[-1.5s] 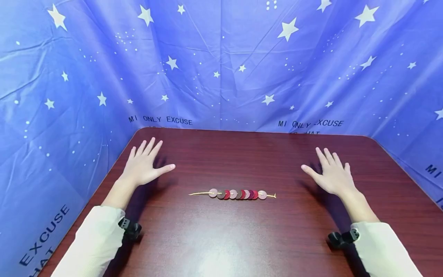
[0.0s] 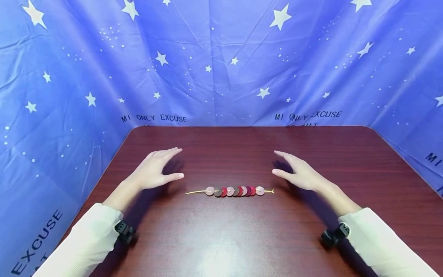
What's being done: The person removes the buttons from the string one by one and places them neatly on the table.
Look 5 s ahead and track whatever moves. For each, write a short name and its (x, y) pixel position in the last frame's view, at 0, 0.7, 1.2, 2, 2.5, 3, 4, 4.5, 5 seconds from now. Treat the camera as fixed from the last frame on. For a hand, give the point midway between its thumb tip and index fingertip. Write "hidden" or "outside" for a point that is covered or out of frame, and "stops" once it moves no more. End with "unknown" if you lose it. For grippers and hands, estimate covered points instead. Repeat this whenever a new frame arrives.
left hand: (184, 163) (200, 178) (213, 192) (215, 195) (215, 195) (215, 193) (219, 191) stops
right hand: (278, 162) (255, 179) (239, 194) (223, 199) (221, 198) (223, 196) (228, 193) stops

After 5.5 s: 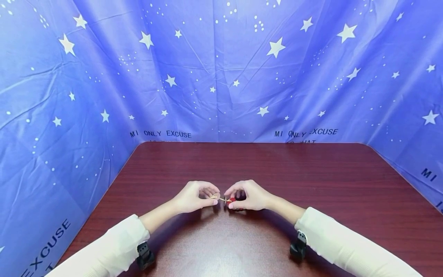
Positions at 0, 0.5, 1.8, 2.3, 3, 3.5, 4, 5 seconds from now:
pale pink button: (215, 197) (215, 197) (203, 192) (196, 191) (189, 189) (191, 184) (196, 180) (201, 172)
left hand: (221, 199) (222, 199) (208, 195) (202, 193) (194, 190) (195, 185) (201, 182) (205, 173)

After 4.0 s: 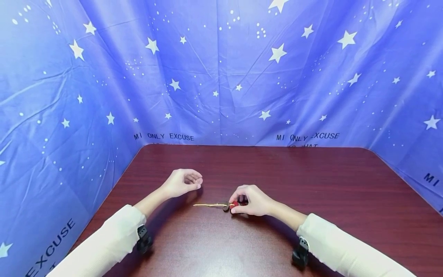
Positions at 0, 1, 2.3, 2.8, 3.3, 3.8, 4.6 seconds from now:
pale pink button: (199, 182) (203, 174) (215, 160) (223, 159) (225, 161) (224, 164) (226, 167)
left hand: (203, 183) (208, 175) (219, 159) (226, 159) (227, 161) (226, 163) (227, 166)

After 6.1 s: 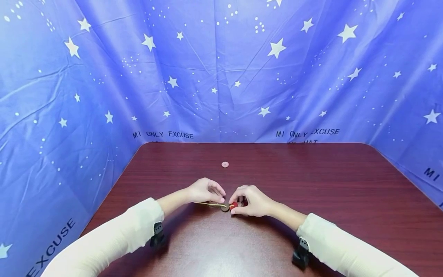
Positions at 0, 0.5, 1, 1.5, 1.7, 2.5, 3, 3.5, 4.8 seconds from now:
olive brown button: (225, 208) (226, 206) (226, 205) (225, 205) (223, 204) (217, 201) (216, 198) (216, 197) (211, 195)
left hand: (227, 200) (230, 211) (229, 210) (228, 210) (227, 209) (222, 205) (221, 202) (221, 201) (214, 198)

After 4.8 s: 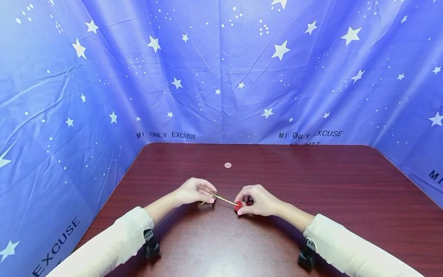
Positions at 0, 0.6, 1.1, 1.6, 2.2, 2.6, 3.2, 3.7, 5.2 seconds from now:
olive brown button: (214, 195) (212, 195) (212, 195) (212, 195) (207, 193) (204, 188) (200, 180) (200, 180) (217, 161)
left hand: (217, 198) (216, 197) (216, 197) (216, 197) (212, 195) (208, 190) (204, 183) (203, 182) (220, 160)

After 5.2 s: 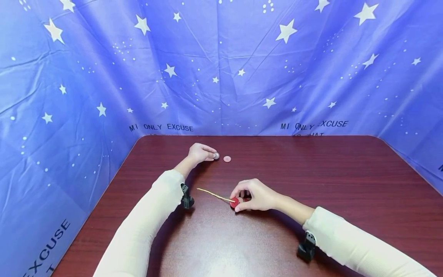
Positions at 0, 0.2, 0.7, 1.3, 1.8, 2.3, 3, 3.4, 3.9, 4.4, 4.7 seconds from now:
left hand: (219, 155) (220, 157) (220, 157) (219, 159) (220, 159) (214, 159) (218, 180) (228, 199) (237, 206) stops

